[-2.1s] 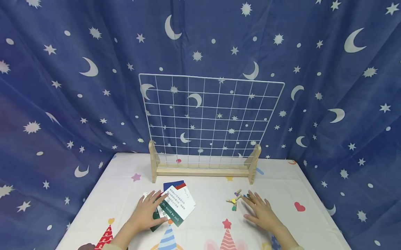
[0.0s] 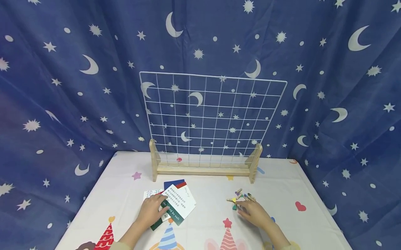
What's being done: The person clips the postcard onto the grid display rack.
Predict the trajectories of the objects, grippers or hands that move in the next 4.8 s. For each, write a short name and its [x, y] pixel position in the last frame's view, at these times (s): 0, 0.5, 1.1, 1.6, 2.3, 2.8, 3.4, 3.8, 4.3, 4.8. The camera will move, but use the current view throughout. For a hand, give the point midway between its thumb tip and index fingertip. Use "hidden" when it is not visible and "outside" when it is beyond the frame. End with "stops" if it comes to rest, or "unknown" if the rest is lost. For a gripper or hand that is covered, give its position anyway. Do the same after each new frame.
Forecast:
white and green postcard: [176, 205] [176, 205] [176, 205] [177, 203] [175, 201] [174, 198] [169, 196] [168, 198] [165, 200] [164, 200]
left hand: [168, 202] [172, 197] [174, 197] [172, 197] [170, 194] [168, 191] [161, 186] [157, 188] [152, 196] [152, 197]
right hand: [237, 207] [237, 205] [237, 204] [236, 204] [231, 199] stops

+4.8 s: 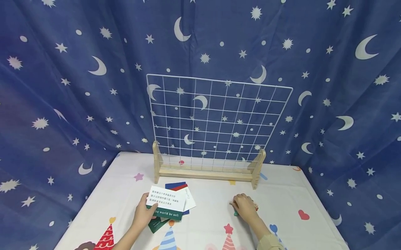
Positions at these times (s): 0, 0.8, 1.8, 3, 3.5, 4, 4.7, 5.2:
white and green postcard: [165, 203] [172, 200] [181, 188] [184, 165] [184, 155] [181, 142] [168, 126] [161, 120]
wooden clip with yellow heart: [231, 203] [233, 196] [233, 194] [230, 182] [224, 179] [225, 173] [219, 162] [207, 155]
left hand: [153, 199] [161, 196] [170, 189] [172, 166] [171, 159] [168, 146] [155, 131] [147, 123]
right hand: [233, 204] [233, 197] [230, 193] [230, 182] [224, 180] [227, 173] [221, 161] [209, 153]

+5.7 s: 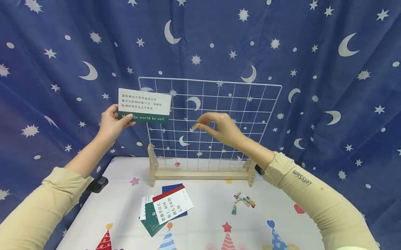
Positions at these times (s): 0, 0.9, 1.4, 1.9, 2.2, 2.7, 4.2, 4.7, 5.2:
white and green postcard: [144, 106] [154, 100] [157, 105] [159, 105] stops
wooden clip with yellow heart: [196, 126] [185, 83] [179, 89] [179, 90] [183, 90] [182, 90] stops
left hand: [132, 111] [141, 105] [145, 111] [147, 110] [148, 110] [150, 110] [145, 108] [144, 110] [144, 113]
right hand: [198, 125] [186, 82] [181, 87] [181, 89] [184, 88] [183, 88] [181, 88] [184, 90] [188, 96]

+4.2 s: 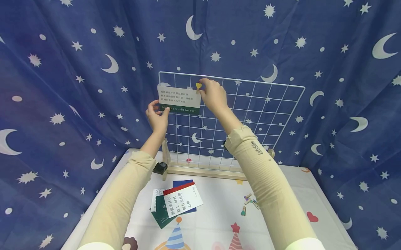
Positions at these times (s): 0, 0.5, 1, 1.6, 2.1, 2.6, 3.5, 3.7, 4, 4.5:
left hand: [162, 104] [161, 105] [161, 108] [164, 114] [169, 120] [176, 130] [182, 151] [184, 156] [184, 162] [180, 172]
right hand: [199, 86] [203, 87] [206, 93] [212, 106] [218, 117] [220, 127] [223, 150] [224, 156] [227, 166] [234, 179]

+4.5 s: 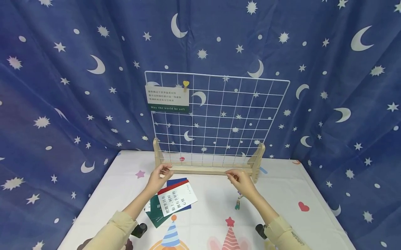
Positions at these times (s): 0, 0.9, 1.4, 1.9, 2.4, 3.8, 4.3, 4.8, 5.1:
white postcard with large Chinese text: [177, 199] [177, 199] [177, 199] [177, 199] [177, 199] [177, 198] [179, 199] [176, 190] [174, 186]
left hand: [172, 170] [169, 187] [172, 192] [171, 196] [170, 201] [169, 202] [173, 199] [168, 191] [164, 186]
right hand: [226, 175] [246, 190] [250, 190] [250, 188] [248, 189] [240, 201] stops

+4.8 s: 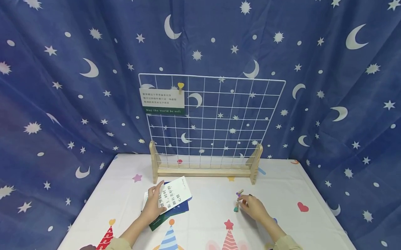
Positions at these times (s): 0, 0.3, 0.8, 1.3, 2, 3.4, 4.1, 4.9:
white postcard with large Chinese text: [173, 194] [171, 189] [175, 189] [177, 189] [176, 198] [180, 194] [183, 184] [188, 174]
wooden clip with green heart: [236, 208] [236, 208] [236, 209] [237, 206] hidden [232, 194] [229, 198] [223, 197]
left hand: [165, 195] [161, 189] [160, 185] [167, 185] [170, 186] [174, 195] [178, 183] [182, 174]
right hand: [238, 202] [237, 204] [235, 204] [235, 207] [233, 202] [232, 196] [228, 198] [223, 197]

